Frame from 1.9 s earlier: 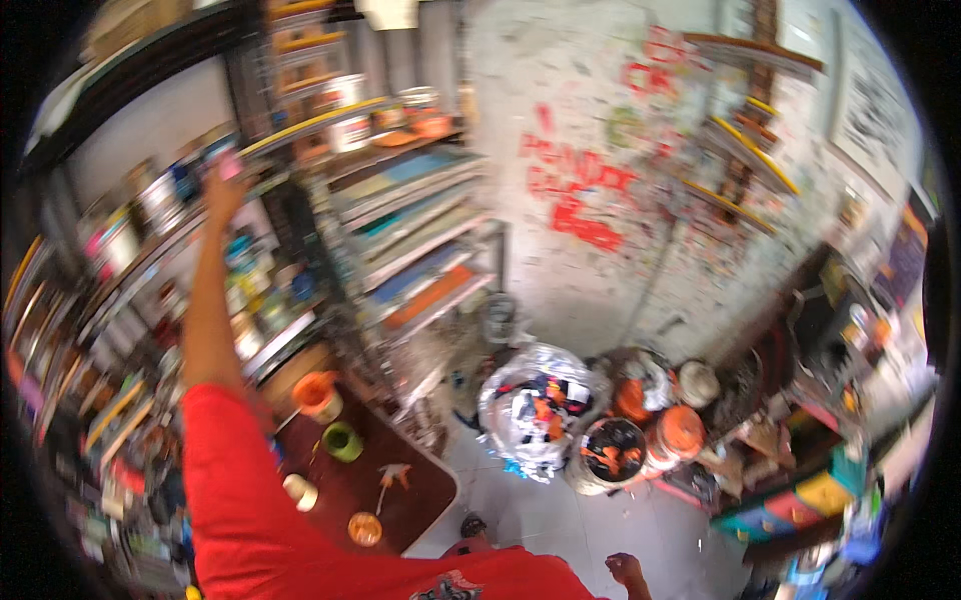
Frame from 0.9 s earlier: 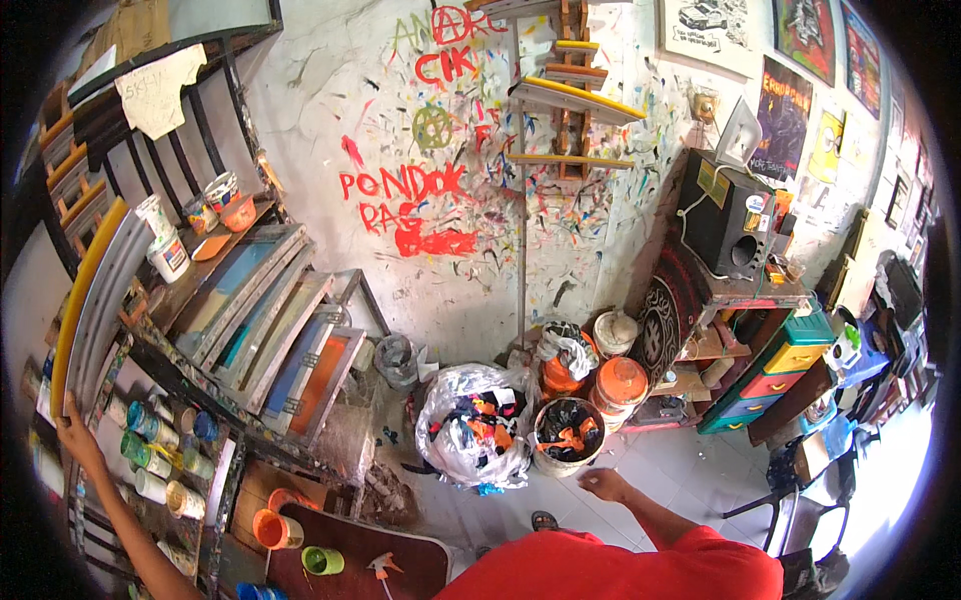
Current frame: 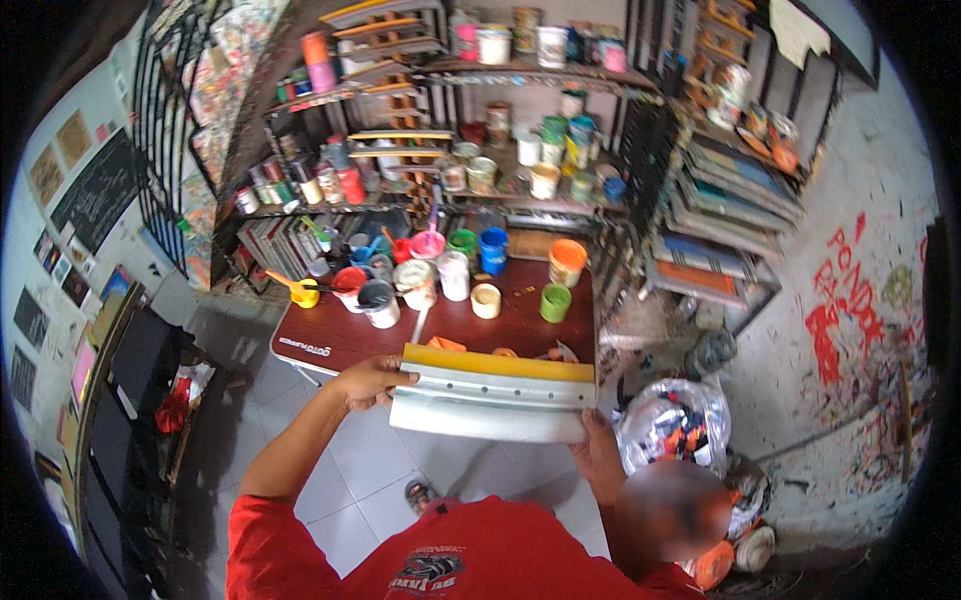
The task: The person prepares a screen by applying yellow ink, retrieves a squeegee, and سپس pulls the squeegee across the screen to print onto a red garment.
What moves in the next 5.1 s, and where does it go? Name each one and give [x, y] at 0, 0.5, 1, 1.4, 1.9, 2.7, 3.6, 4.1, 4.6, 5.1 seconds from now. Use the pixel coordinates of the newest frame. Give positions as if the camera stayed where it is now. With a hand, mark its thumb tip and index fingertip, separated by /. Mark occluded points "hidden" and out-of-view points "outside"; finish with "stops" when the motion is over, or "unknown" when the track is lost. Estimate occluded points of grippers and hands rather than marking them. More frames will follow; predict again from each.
aluminium squeegee with yellow blade: [493, 394] [330, 330] [357, 63] [384, 46] [241, 242] [187, 309] [200, 239] [177, 239] [149, 236] [124, 258]
left hand: [416, 377]/[425, 370] [262, 313]/[278, 316] [200, 363]/[216, 366] [205, 451]/[214, 456] [180, 355]/[192, 348] [175, 323]/[180, 325] [191, 251]/[194, 251] [170, 271]/[173, 272] [145, 254]/[144, 256] [123, 260]/[119, 267]
right hand: [585, 413]/[576, 401] [363, 342]/[365, 335] [369, 56]/[376, 57] [393, 39]/[403, 41] [238, 207]/[249, 207] [188, 313]/[194, 317] [198, 245]/[205, 242] [178, 242]/[185, 240] [158, 241]/[163, 238] [134, 246]/[131, 247]

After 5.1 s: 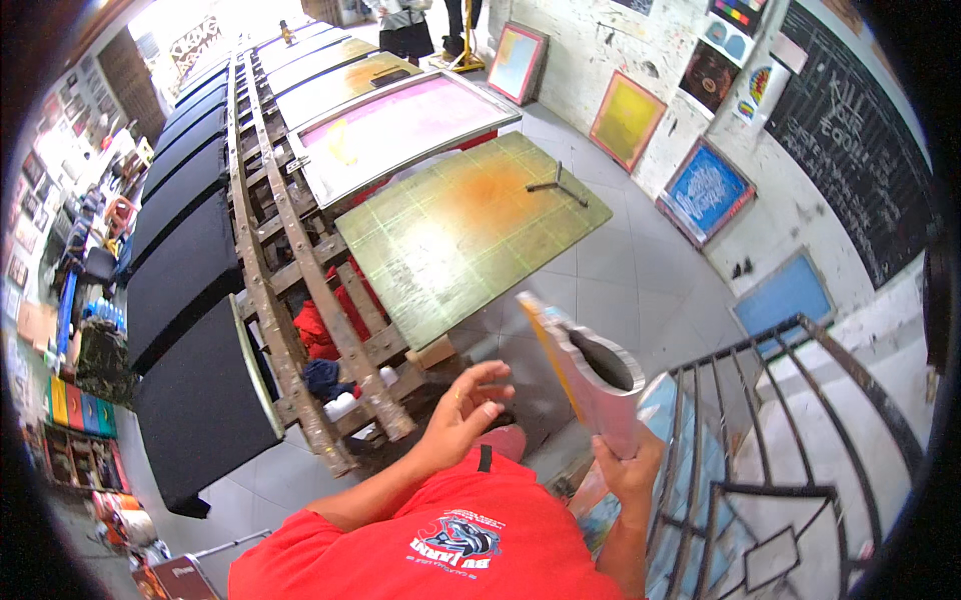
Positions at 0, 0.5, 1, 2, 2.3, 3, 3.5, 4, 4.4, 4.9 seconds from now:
aluminium squeegee with yellow blade: [583, 367] [648, 216] [640, 162] [490, 75] [483, 77] [447, 45] [416, 40] [412, 45] [409, 52] [406, 55]
Y-shaped socket wrench: [557, 184] [557, 184] [557, 184] [427, 56] [379, 70] stops
left hand: [498, 411]/[499, 366] [614, 175]/[613, 180] [634, 150]/[602, 147] [423, 59]/[423, 55] [386, 72]/[386, 73] [449, 79]/[438, 83] [504, 149]/[505, 161] stops
right hand: [597, 445]/[610, 420] [683, 252]/[682, 233] [670, 160]/[662, 147] [500, 82]/[500, 78] [494, 80]/[493, 78] [457, 40]/[452, 45] [426, 38]/[419, 46] [423, 44]/[414, 54] [421, 50]/[414, 61] [419, 51]/[411, 62]

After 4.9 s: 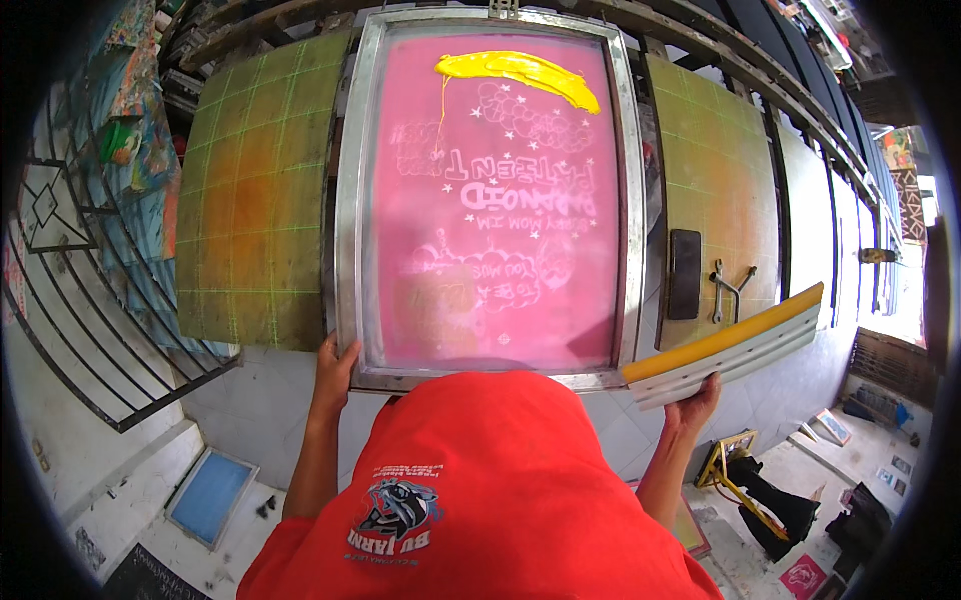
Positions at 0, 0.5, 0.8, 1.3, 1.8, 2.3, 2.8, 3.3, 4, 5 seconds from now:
aluminium squeegee with yellow blade: [727, 349] [727, 328] [547, 269] [520, 76] [521, 43] [500, 39] [513, 54] [511, 65] [513, 103] [511, 155]
left hand: [357, 340]/[358, 327] [357, 343]/[330, 317] [428, 385]/[410, 319] [438, 84]/[445, 64] [455, 54]/[459, 32] [431, 47]/[437, 31] [447, 62]/[454, 44] [440, 69]/[444, 57] [431, 108]/[437, 95] [420, 167]/[425, 148]
right hand: [716, 378]/[708, 351] [701, 369]/[714, 350] [625, 321]/[629, 290] [613, 108]/[608, 86] [597, 62]/[592, 42] [575, 63]/[572, 48] [585, 73]/[580, 54] [583, 77]/[579, 71] [586, 118]/[581, 107] [598, 171]/[593, 157]

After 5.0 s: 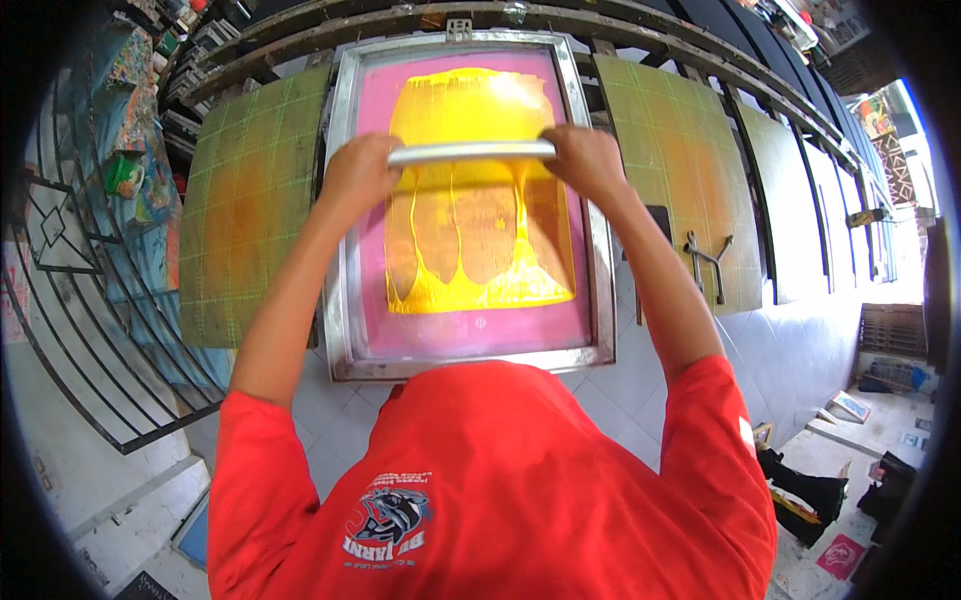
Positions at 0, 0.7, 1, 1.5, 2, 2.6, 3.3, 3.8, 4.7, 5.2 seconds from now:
aluminium squeegee with yellow blade: [471, 153] [476, 129] [485, 258] [486, 282] [483, 334] [482, 314] [482, 325] [478, 283] [476, 263] [478, 305]
left hand: [392, 170]/[396, 155] [405, 145]/[406, 135] [407, 276]/[410, 257] [407, 298]/[410, 286] [405, 346]/[416, 325] [406, 337]/[415, 311] [402, 340]/[416, 318] [402, 298]/[414, 280] [400, 276]/[411, 259] [401, 327]/[415, 300]
right hand: [553, 158]/[548, 147] [547, 136]/[544, 123] [557, 259]/[558, 247] [565, 278]/[562, 267] [560, 336]/[557, 323] [559, 321]/[555, 303] [560, 327]/[555, 311] [555, 285]/[551, 272] [550, 268]/[547, 248] [556, 309]/[551, 294]

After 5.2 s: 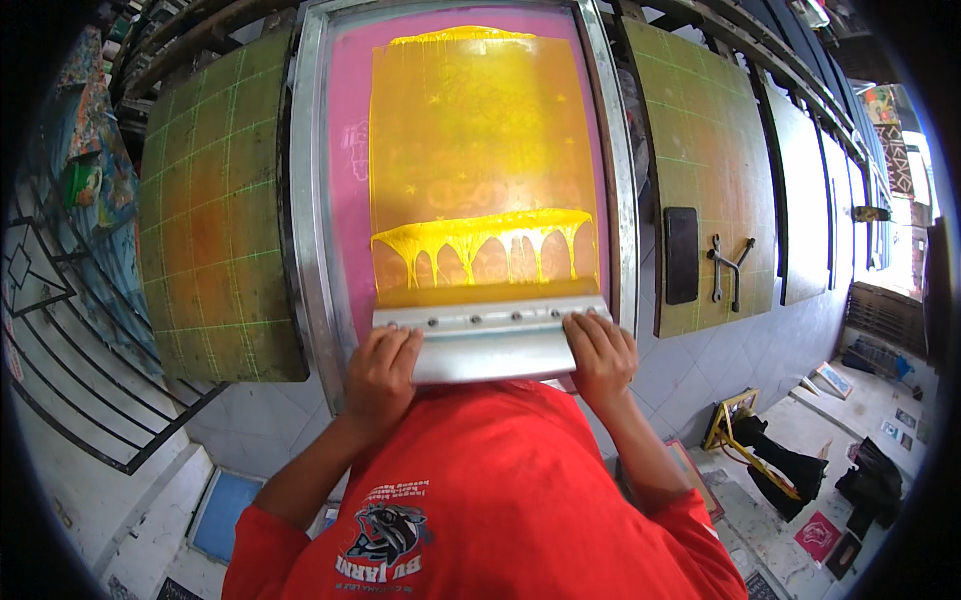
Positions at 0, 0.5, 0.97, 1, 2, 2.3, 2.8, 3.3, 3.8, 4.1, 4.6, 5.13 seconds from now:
aluminium squeegee with yellow blade: [490, 333] [477, 123] [467, 15] [468, 16] [493, 372] [490, 274] [490, 276] [476, 41] [497, 309] [494, 354] [487, 111] [476, 16]
left hand: [402, 358]/[416, 330] [394, 142]/[399, 117] [389, 33]/[393, 18] [389, 35]/[393, 20] [412, 383]/[423, 365] [396, 311]/[409, 286] [398, 294]/[410, 275] [393, 60]/[397, 43] [392, 325]/[402, 297] [406, 374]/[419, 354] [398, 129]/[410, 105] [400, 29]/[403, 17]
right hand: [576, 333]/[571, 316] [552, 137]/[556, 114] [552, 36]/[547, 14] [551, 37]/[547, 15] [575, 365]/[571, 351] [581, 285]/[577, 269] [568, 287]/[570, 261] [554, 58]/[553, 43] [595, 305]/[591, 290] [572, 355]/[570, 338] [559, 133]/[565, 114] [556, 32]/[556, 18]

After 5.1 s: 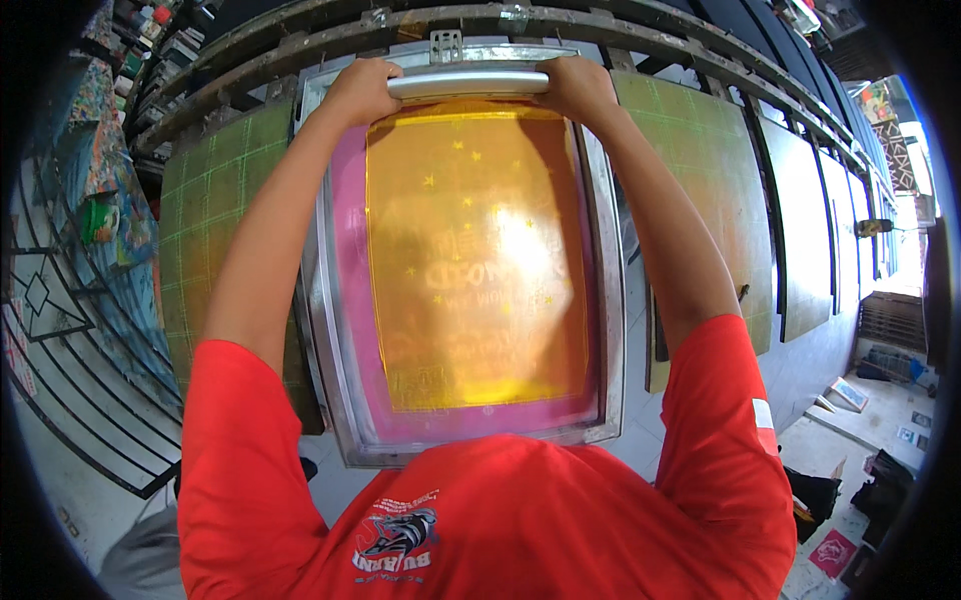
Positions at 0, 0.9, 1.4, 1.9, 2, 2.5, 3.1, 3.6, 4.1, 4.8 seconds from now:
aluminium squeegee with yellow blade: [467, 85] [493, 349] [489, 405] [482, 198] [480, 147] [488, 327] [489, 377] [487, 330] [467, 96] [494, 420]
left hand: [395, 103]/[397, 89] [411, 367]/[419, 349] [413, 418]/[422, 400] [393, 217]/[407, 196] [397, 164]/[405, 144] [388, 343]/[399, 323] [406, 399]/[415, 384] [404, 342]/[414, 326] [389, 121]/[393, 103] [408, 430]/[420, 410]
right hand: [545, 96]/[545, 80] [574, 337]/[576, 331] [563, 405]/[564, 388] [552, 213]/[556, 193] [549, 161]/[553, 145] [583, 322]/[583, 305] [570, 381]/[566, 370] [558, 338]/[561, 312] [545, 113]/[546, 89] [579, 413]/[574, 401]

